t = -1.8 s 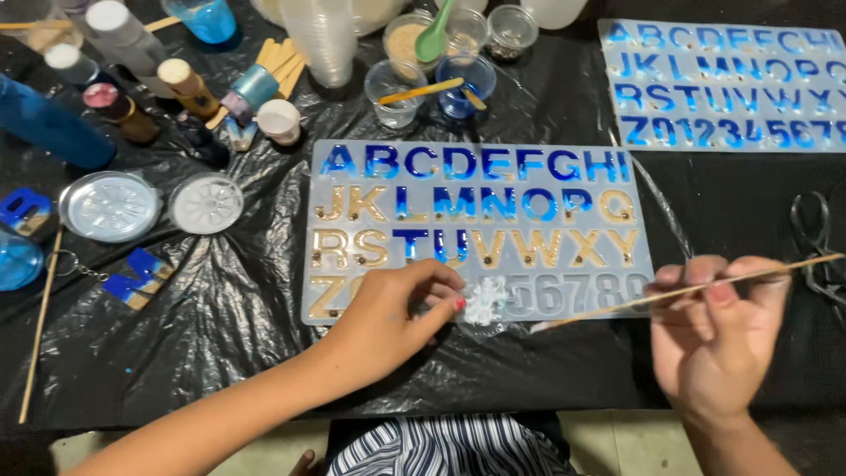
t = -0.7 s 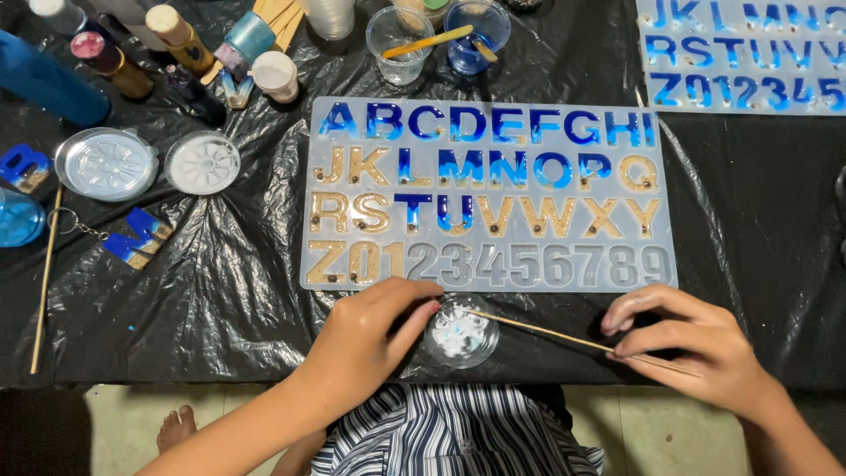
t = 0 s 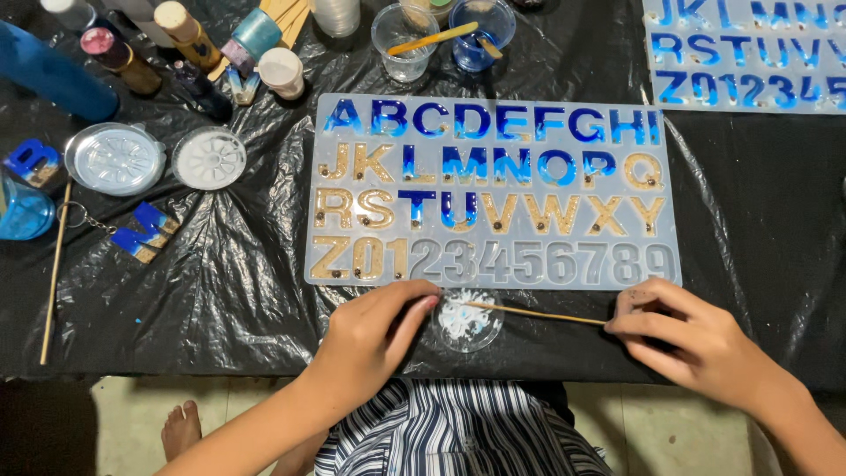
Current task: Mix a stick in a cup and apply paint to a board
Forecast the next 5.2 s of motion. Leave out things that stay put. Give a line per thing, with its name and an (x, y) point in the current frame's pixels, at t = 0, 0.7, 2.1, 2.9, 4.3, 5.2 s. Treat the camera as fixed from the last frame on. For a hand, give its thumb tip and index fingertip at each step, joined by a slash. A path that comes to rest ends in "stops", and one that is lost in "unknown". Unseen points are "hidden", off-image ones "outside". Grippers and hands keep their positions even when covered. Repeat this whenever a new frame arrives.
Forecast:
clear plastic cup of resin: (404, 42) (404, 42) (409, 30) (371, 300) (484, 315) (487, 318)
resin-soaked popsicle stick: (434, 37) (434, 37) (447, 26) (411, 325) (515, 333) (535, 332)
left hand: (430, 308)/(434, 289) (423, 293)/(433, 274) (415, 63)/(376, 2) (392, 337)/(328, 264) (484, 341)/(448, 292) (480, 339)/(462, 306)
right hand: (628, 341)/(611, 334) (635, 332)/(619, 323) (628, 324)/(616, 296) (640, 322)/(640, 305) (568, 369)/(552, 365) (573, 364)/(579, 361)

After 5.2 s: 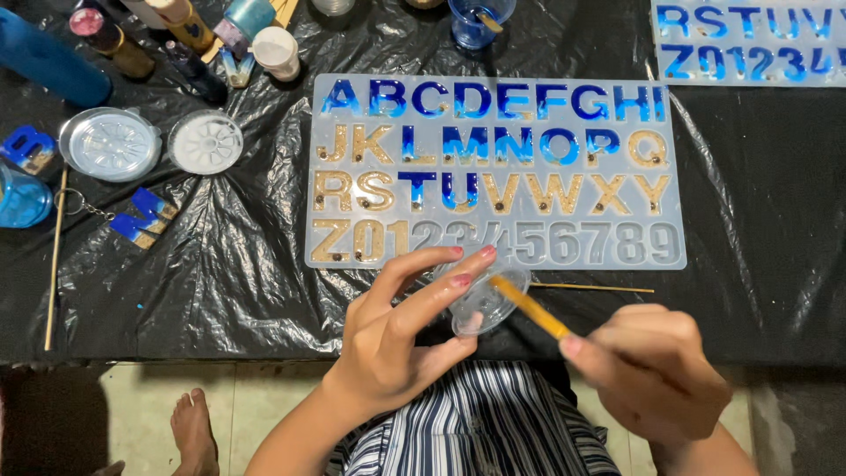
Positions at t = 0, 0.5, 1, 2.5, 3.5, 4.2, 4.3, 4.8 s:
clear plastic cup of resin: (486, 296) (479, 284) (478, 273) (465, 262) (213, 259) (236, 253) (234, 251) (226, 259)
resin-soaked popsicle stick: (535, 312) (520, 315) (532, 310) (504, 307) (546, 306) (539, 317) (539, 320) (531, 327)
left hand: (479, 318)/(460, 283) (476, 323)/(461, 294) (478, 301)/(461, 279) (473, 304)/(467, 293) (240, 275)/(132, 244) (275, 272)/(178, 198) (275, 276)/(173, 198) (271, 265)/(142, 205)
right hand: (574, 342)/(579, 338) (564, 352)/(530, 333) (568, 351)/(552, 323) (529, 337)/(515, 309) (600, 333)/(580, 322) (594, 340)/(572, 336) (592, 342)/(573, 338) (590, 349)/(562, 344)

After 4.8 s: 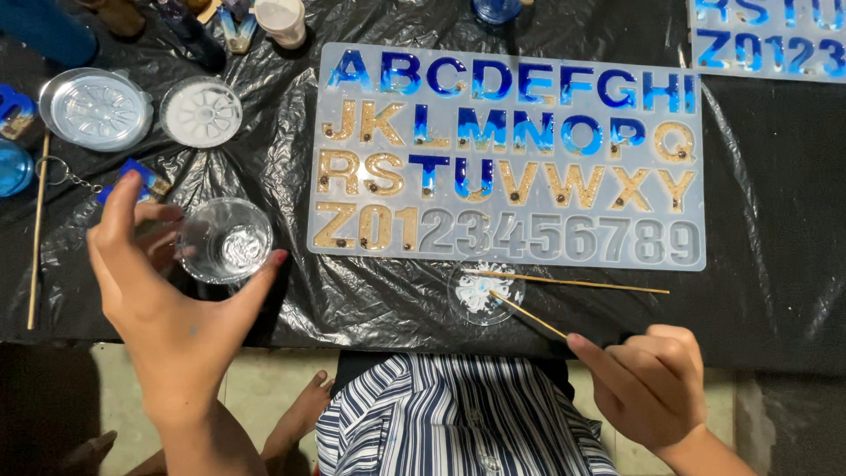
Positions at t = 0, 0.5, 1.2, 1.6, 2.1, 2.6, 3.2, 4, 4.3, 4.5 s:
thin wooden skewer: (568, 282) (568, 282) (568, 282) (568, 282) (568, 282) (568, 282) (568, 282) (592, 295) (593, 288) (593, 287)
clear plastic cup of resin: (226, 241) (258, 223) (210, 193) stops
resin-soaked popsicle stick: (542, 323) (541, 316) (550, 314) (566, 323) (536, 310) (516, 304) (475, 303) (493, 273) (513, 272) (516, 268)
left hand: (274, 249)/(134, 179) (273, 260)/(154, 207) (170, 247)/(123, 230) (515, 327)/(536, 325) (573, 329)/(581, 333) (570, 333)/(564, 349) (475, 298)/(474, 296) (491, 274)/(488, 268) (506, 274)/(504, 270) (506, 272)/(507, 266)
right hand: (603, 348)/(574, 341) (604, 336)/(575, 334) (610, 334)/(586, 337) (634, 355)/(602, 341) (601, 364)/(583, 348) (579, 422)/(573, 361) (610, 288)/(614, 276) (657, 280)/(651, 279) (664, 270)/(653, 272) (665, 269)/(653, 273)

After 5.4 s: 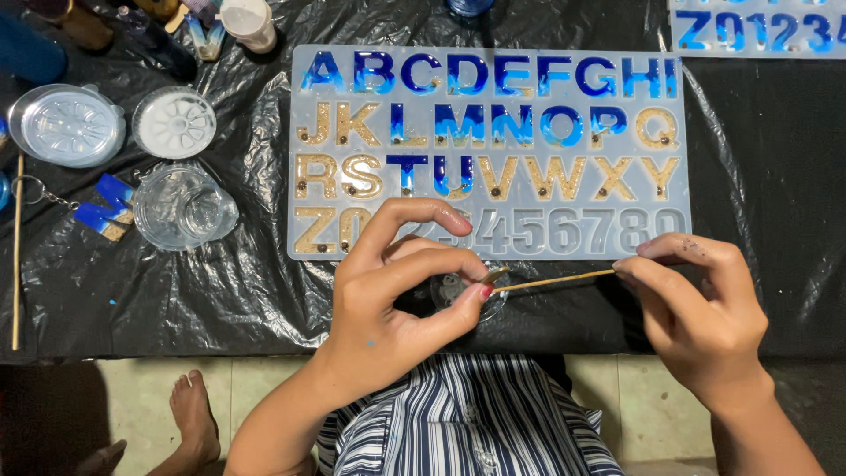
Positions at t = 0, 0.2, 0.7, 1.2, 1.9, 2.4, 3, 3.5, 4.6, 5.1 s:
small clear lid with white paint: (472, 291) (472, 291) (472, 291) (472, 291) (472, 291) (472, 291) (472, 291) (472, 291) (478, 266) (454, 142)
thin wooden skewer: (578, 276) (578, 275) (577, 275) (578, 274) (566, 275) (593, 286) (587, 282) (587, 280) (599, 276) (601, 98)
resin-soaked popsicle stick: (494, 276) (494, 276) (490, 273) (488, 272) (419, 279) (118, 189) (196, 239) stops
left hand: (483, 280)/(483, 273) (483, 283)/(483, 273) (479, 278)/(478, 272) (479, 277)/(476, 271) (431, 280)/(430, 267) (111, 173)/(94, 175) (185, 249)/(142, 208) (48, 263)/(7, 214) (485, 315)/(459, 216) (447, 182)/(430, 82)
right hand: (643, 261)/(627, 263) (643, 262)/(626, 262) (640, 263)/(622, 260) (640, 262)/(622, 260) (642, 263)/(625, 261) (669, 270)/(654, 277) (661, 266)/(649, 274) (657, 265)/(650, 271) (682, 275)/(659, 271) (669, 111)/(663, 107)

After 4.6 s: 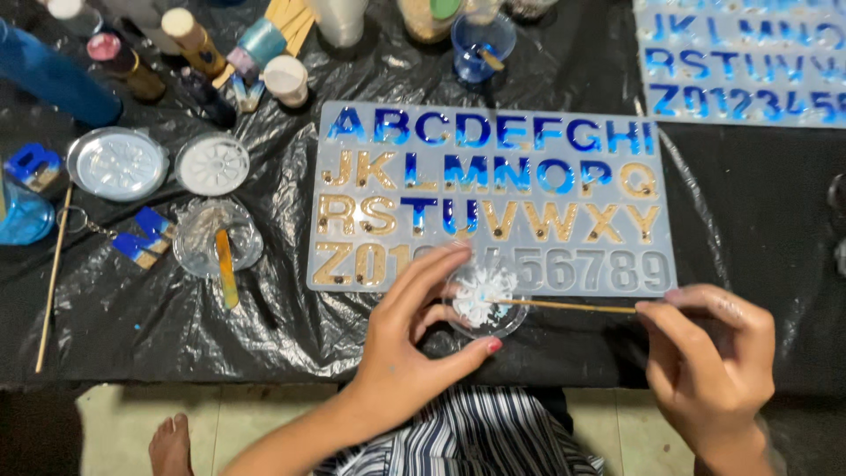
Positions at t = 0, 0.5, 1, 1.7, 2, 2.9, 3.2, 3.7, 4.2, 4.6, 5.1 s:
small clear lid with white paint: (485, 299) (465, 189) (470, 189) (478, 201) (481, 202) (481, 208) (480, 209) (486, 216) (490, 224) stops
thin wooden skewer: (595, 308) (591, 164) (585, 182) (585, 186) (581, 190) (584, 190) (579, 198) (578, 207) (579, 209) (576, 210) (579, 203)
left hand: (494, 342)/(471, 252) (461, 223)/(446, 139) (426, 181)/(446, 145) (429, 193)/(447, 157) (432, 196)/(452, 161) (435, 200)/(457, 168) (435, 201)/(456, 168) (439, 203)/(463, 176) (441, 210)/(466, 181) stops
right hand: (669, 311)/(648, 306) (647, 168)/(642, 165) (639, 179)/(641, 181) (633, 183)/(632, 189) (635, 182)/(633, 188) (633, 180)/(633, 190) (619, 189)/(616, 197) (612, 195)/(612, 204) (623, 192)/(625, 202) (601, 198)/(604, 207) (618, 188)/(621, 197)

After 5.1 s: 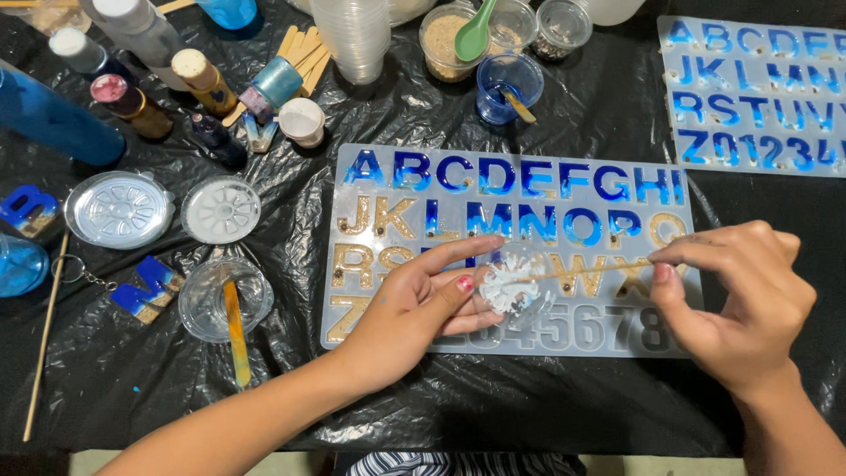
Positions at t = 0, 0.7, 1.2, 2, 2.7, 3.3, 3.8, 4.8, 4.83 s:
small clear lid with white paint: (518, 283) (509, 272) (510, 274) (505, 267) (506, 266) (506, 264) (504, 259) stops
left hand: (474, 278)/(501, 241) (464, 268)/(485, 230) (465, 270)/(486, 231) (461, 266)/(480, 228) (469, 274)/(484, 226) (467, 271)/(484, 226) (468, 275)/(483, 229) (461, 261)/(478, 221) (461, 261)/(478, 221)
right hand: (659, 256)/(660, 264) (667, 256)/(665, 260) (665, 261)/(666, 269) (660, 262)/(672, 261) (664, 258)/(665, 265) (646, 277)/(650, 277) (651, 275)/(655, 275) (676, 251)/(681, 251) (675, 250)/(678, 250)

